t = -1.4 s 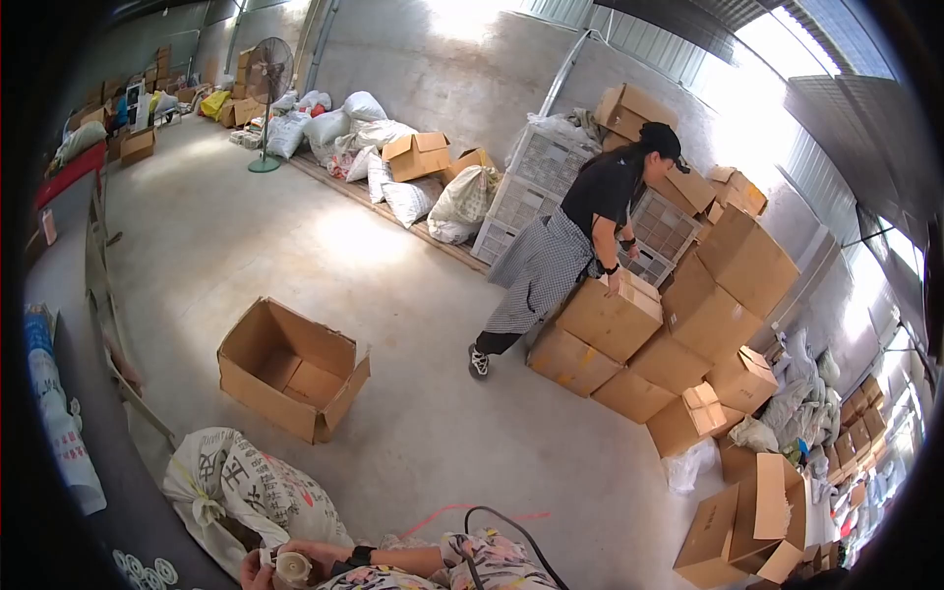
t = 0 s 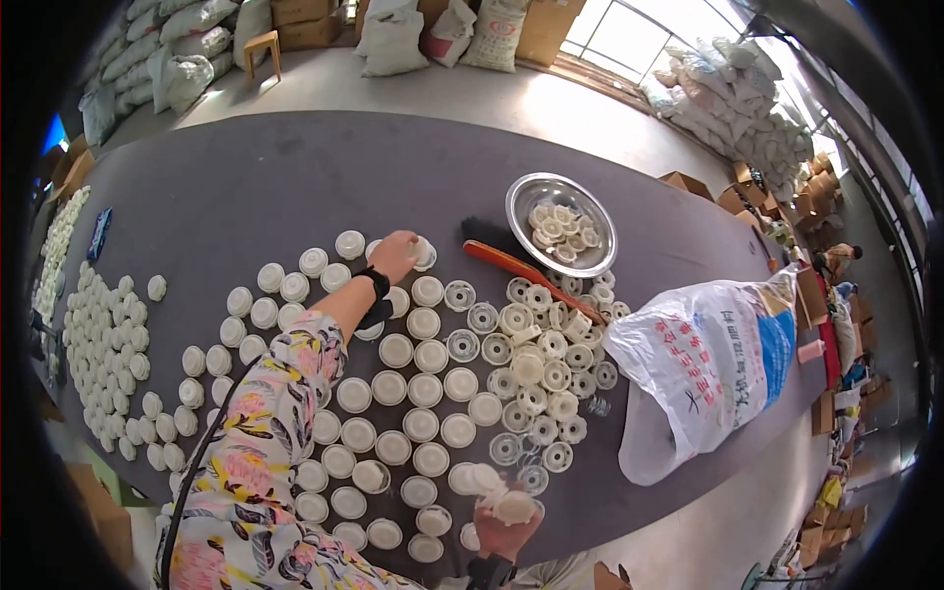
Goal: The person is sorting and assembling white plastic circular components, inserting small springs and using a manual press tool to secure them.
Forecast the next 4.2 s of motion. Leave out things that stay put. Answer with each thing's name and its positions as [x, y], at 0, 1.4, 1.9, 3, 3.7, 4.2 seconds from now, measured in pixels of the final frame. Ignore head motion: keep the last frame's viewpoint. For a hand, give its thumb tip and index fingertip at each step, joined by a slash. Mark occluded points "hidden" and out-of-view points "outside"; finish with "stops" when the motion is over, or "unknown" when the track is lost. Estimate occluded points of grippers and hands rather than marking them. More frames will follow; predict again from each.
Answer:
white plastic cap: hidden [473, 310] [460, 294] hidden [464, 298] [464, 298]
white plastic cap: [485, 479] [487, 370] [480, 370] [484, 317] stops
white plastic cap: [513, 509] [502, 390] [497, 391] [498, 403] [469, 355] [472, 364]
left hand: [416, 258]/[414, 240] [464, 323]/[472, 302] [446, 305]/[453, 286] [467, 322]/[480, 303] [487, 371]/[485, 364] [465, 386]/[486, 352]
right hand: [534, 508]/[518, 485] [521, 383]/[508, 364] [513, 383]/[504, 366] [522, 394]/[507, 380] [506, 390]/[488, 377] [485, 385]/[487, 374]

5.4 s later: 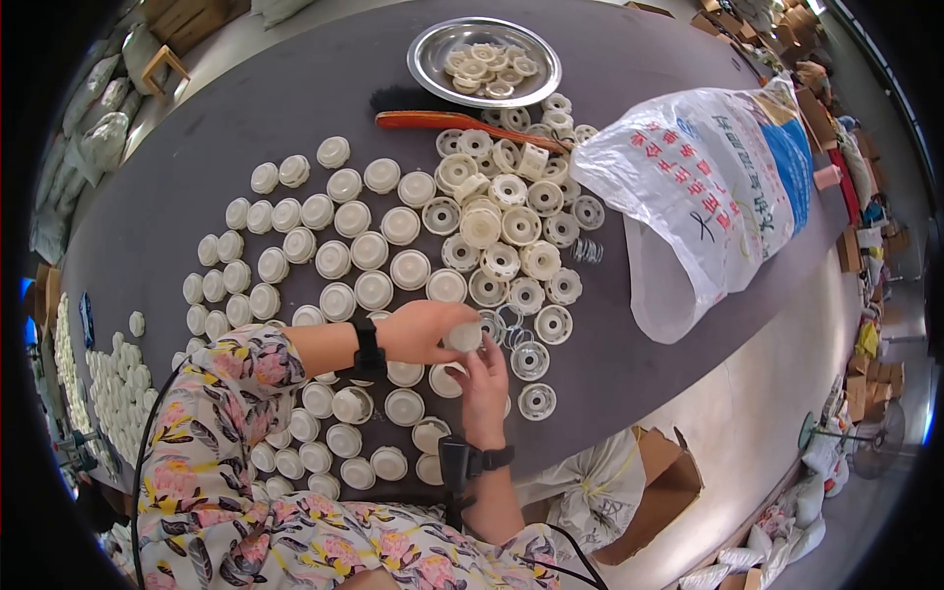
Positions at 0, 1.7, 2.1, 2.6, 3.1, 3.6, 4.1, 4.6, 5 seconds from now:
white plastic cap: [463, 336] [449, 358] [439, 359] [449, 359] [458, 358] stops
white plastic cap: hidden hidden hidden [548, 506] [524, 418] [551, 399] [570, 456] [549, 485] [578, 414]
white plastic cap: hidden hidden hidden [520, 507] [494, 440] [524, 424] [546, 467] [525, 502] [533, 460]
white plastic cap: hidden hidden hidden [521, 522] [531, 510] [540, 498] [550, 485] [540, 479] [532, 474]
white perforated plastic disc: [553, 324] [553, 324] [553, 324] [553, 324] [553, 324] [559, 329] [548, 351] [537, 373] [537, 373]
left hand: [459, 360]/[478, 321] [461, 380]/[471, 351] [472, 375]/[491, 357] [487, 342]/[504, 313] [521, 429]/[535, 399] [542, 347]/[545, 327] [542, 396]/[555, 385] [551, 491]/[575, 469] [570, 424]/[587, 402]
right hand: [474, 352]/[479, 334] [499, 462]/[519, 455] [525, 494]/[527, 486] [537, 519]/[541, 501] [517, 434]/[511, 419] [544, 418]/[541, 407] [571, 474]/[565, 464] [546, 497]/[541, 485] [554, 462]/[547, 447]

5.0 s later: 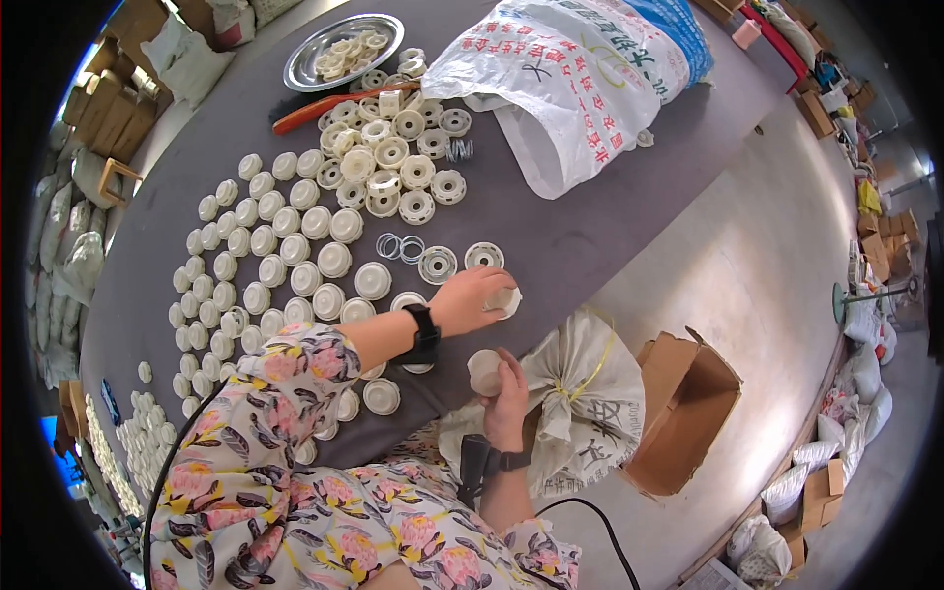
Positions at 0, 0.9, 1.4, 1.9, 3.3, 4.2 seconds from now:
white plastic cap: [504, 299] [474, 327] [474, 327] [474, 327] hidden hidden
white plastic cap: [484, 367] [452, 366] [445, 295] [414, 306] hidden hidden
white plastic cap: [488, 383] [469, 375] [474, 340] [494, 348] hidden hidden
left hand: [501, 313]/[510, 284] [438, 361]/[459, 345] [440, 315]/[450, 282] [404, 323]/[424, 299] [320, 360]/[316, 341] [330, 463]/[280, 456]
right hand: [505, 364]/[498, 352] [484, 360]/[472, 341] [495, 335]/[480, 320] [503, 328]/[507, 315] [530, 411]/[531, 410] [369, 425]/[354, 377]

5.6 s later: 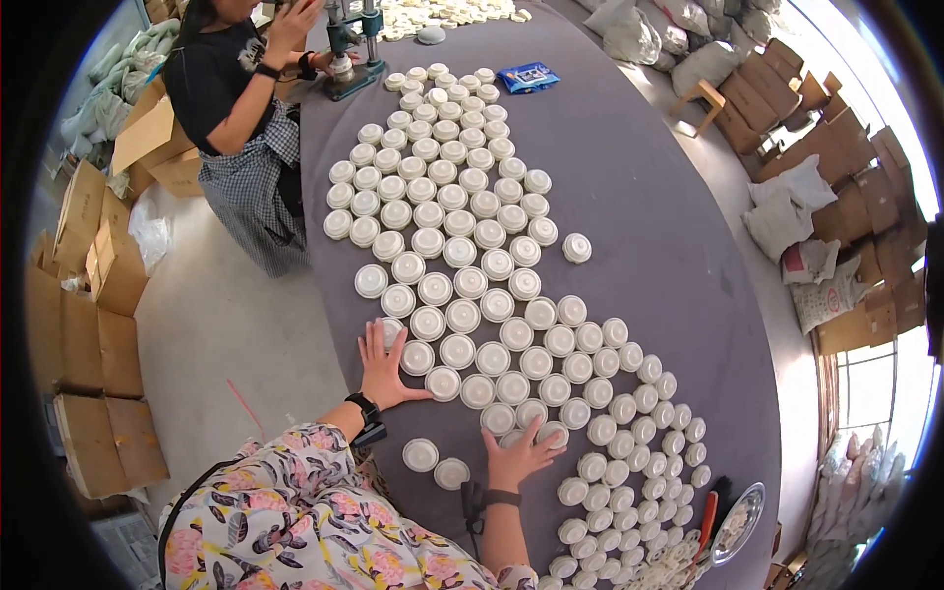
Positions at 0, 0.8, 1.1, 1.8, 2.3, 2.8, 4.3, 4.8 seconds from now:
left hand: [429, 392]/[403, 325] [439, 476]/[468, 445] [449, 426]/[478, 407] [588, 558]/[624, 552] [584, 499]/[618, 487] [596, 532]/[616, 528] [658, 466]/[679, 450] [665, 464]/[696, 447]
right hand: [483, 433]/[538, 418] [518, 411]/[564, 404] [545, 550]/[582, 556] [530, 566]/[566, 577] [544, 520]/[585, 522] [615, 555]/[636, 560] [638, 477]/[664, 475] [624, 506]/[654, 499]

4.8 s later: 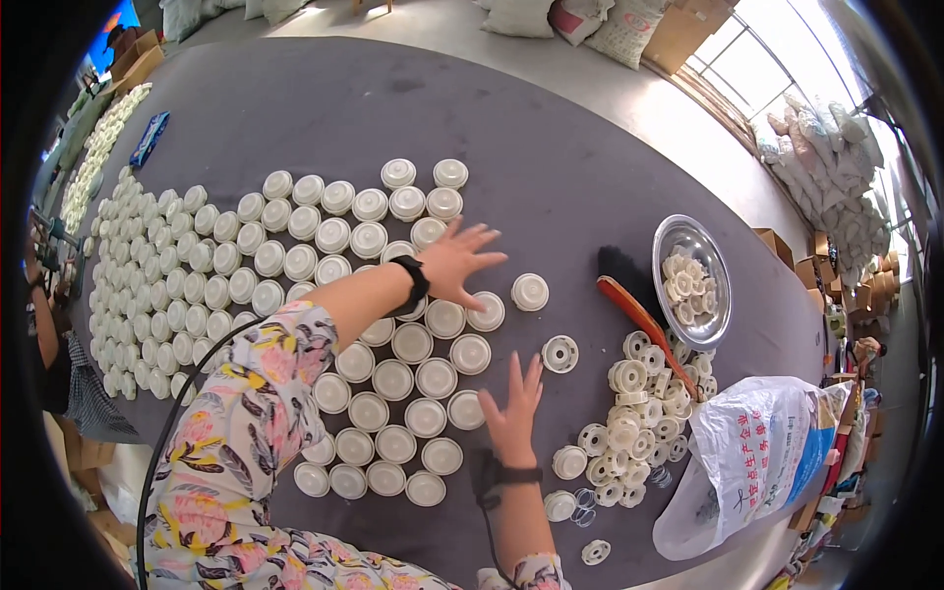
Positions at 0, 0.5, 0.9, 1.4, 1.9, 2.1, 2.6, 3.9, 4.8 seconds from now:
orange-handled brush: [639, 316] [639, 316] [639, 316] [639, 316] [639, 316] [639, 316] [639, 316] [639, 316] [593, 349]
left hand: [482, 309]/[506, 256] [479, 380]/[495, 310] [259, 488]/[204, 450] [281, 452]/[227, 410] [309, 388]/[302, 349] [328, 358]/[333, 325] [394, 371]/[406, 350] [664, 372]/[681, 345] [587, 389]/[610, 363]
right hand: [472, 397]/[511, 357] [409, 487]/[447, 438] [391, 499]/[427, 454] unknown

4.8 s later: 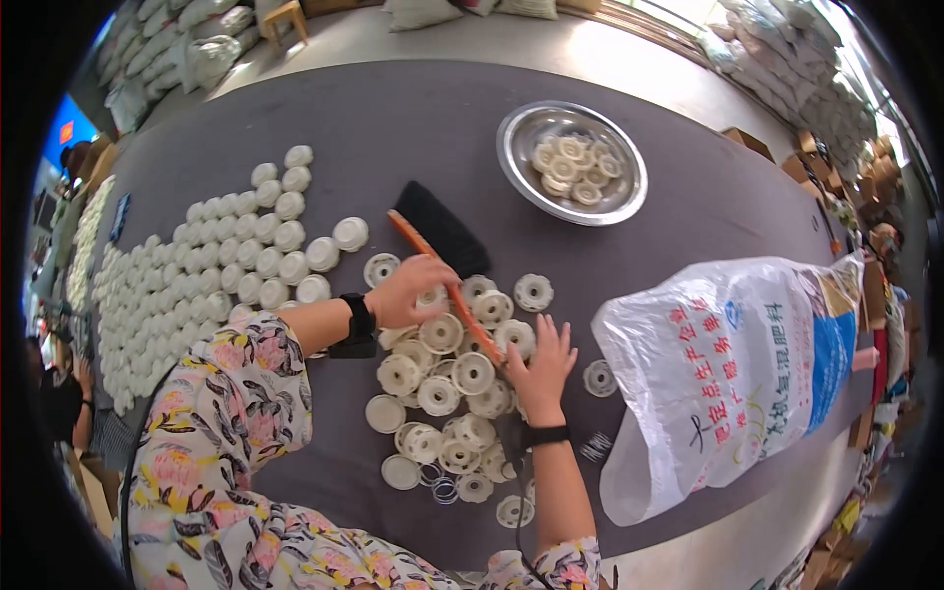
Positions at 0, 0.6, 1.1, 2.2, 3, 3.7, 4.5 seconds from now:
orange-handled brush: [440, 268] [468, 258] [457, 259] stops
left hand: [432, 309]/[452, 276] [402, 355]/[416, 317] [367, 404]/[378, 390] [334, 495]/[336, 488] [317, 498]/[321, 490] [315, 494]/[316, 484] [325, 426]/[330, 398]
right hand: [503, 347]/[534, 315] [546, 314]/[552, 303] [489, 430]/[519, 410] [335, 500]/[349, 474] [316, 502]/[330, 477] [331, 503]/[345, 479] [389, 478]/[423, 467]

